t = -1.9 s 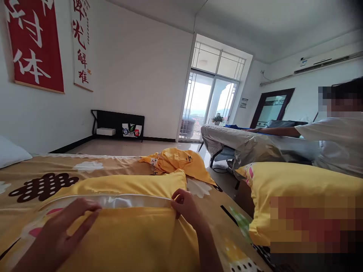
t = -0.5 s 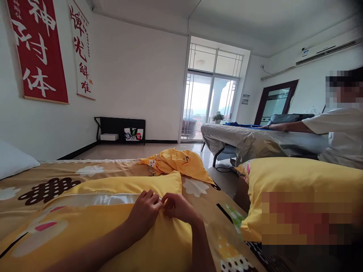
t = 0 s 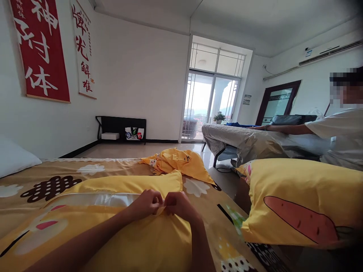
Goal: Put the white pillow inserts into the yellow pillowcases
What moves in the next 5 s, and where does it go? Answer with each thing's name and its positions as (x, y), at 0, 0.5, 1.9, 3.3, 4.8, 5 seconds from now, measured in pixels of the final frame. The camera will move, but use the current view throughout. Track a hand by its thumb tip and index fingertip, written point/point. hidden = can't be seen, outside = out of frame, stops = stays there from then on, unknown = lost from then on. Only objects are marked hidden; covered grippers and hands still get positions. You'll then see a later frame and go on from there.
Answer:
pillow in yellow pillowcase: (111, 218) (114, 219) (113, 217) (116, 223) (126, 226) (126, 226)
left hand: (161, 206)/(162, 208) (159, 208)/(162, 214) (167, 207)/(164, 211) (161, 205)/(164, 206) (147, 196)/(144, 204) (134, 193)/(132, 201)
right hand: (167, 211)/(166, 209) (163, 212)/(168, 208) (164, 212)/(169, 208) (168, 209)/(164, 204) (170, 206)/(170, 206) (169, 204)/(165, 202)

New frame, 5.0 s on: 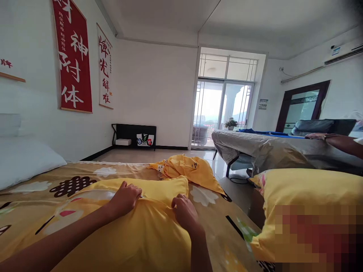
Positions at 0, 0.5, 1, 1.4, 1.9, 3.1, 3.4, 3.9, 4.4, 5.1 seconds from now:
pillow in yellow pillowcase: (132, 223) (129, 224) (129, 221) (127, 220) (120, 218) (118, 224) (115, 231) (110, 233) (107, 230) (104, 239)
left hand: (140, 193)/(138, 201) (137, 195)/(133, 204) (129, 194)/(122, 200) (118, 191)/(110, 195) (86, 193)/(79, 202) (65, 240)/(62, 248) (43, 268)/outside (42, 259)/(49, 242) (53, 203)/(50, 210) (72, 211)/(73, 217)
right hand: (172, 207)/(168, 205) (149, 202)/(148, 207) (150, 203)/(149, 210) (155, 203)/(152, 210) (159, 210)/(153, 218) (170, 198)/(158, 196) (157, 211)/(146, 216) (114, 229)/(109, 233) (118, 223)/(111, 218) (107, 242)/(101, 231)

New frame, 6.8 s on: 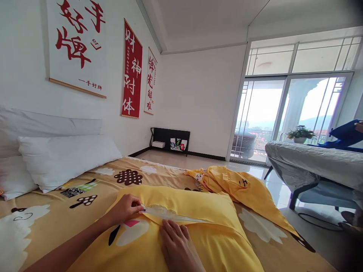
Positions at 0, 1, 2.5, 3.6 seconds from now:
pillow in yellow pillowcase: (167, 230) (164, 232) (165, 227) (172, 236)
left hand: (144, 208)/(141, 212) (128, 203)/(125, 205) (127, 172)/(128, 178) (171, 208)/(171, 199)
right hand: (161, 241)/(158, 228) (162, 241)/(158, 228) (221, 203)/(226, 220) (183, 213)/(185, 206)

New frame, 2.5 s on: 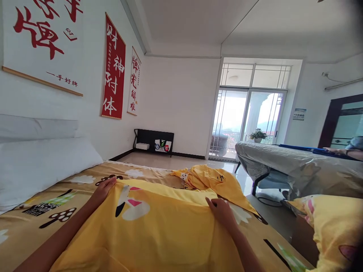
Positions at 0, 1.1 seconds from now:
pillow in yellow pillowcase: (159, 227) (164, 236)
left hand: (117, 178)/(117, 184) (162, 209)/(161, 200)
right hand: (206, 198)/(210, 212) (173, 212)/(174, 205)

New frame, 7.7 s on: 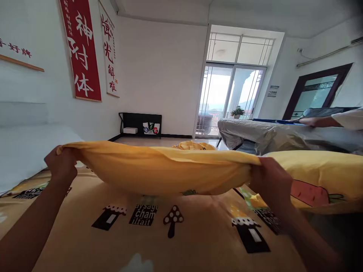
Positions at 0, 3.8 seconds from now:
pillow in yellow pillowcase: (162, 168) (155, 191)
left hand: (73, 147)/(68, 152) (122, 176)/(125, 172)
right hand: (253, 164)/(250, 165) (201, 176)/(203, 174)

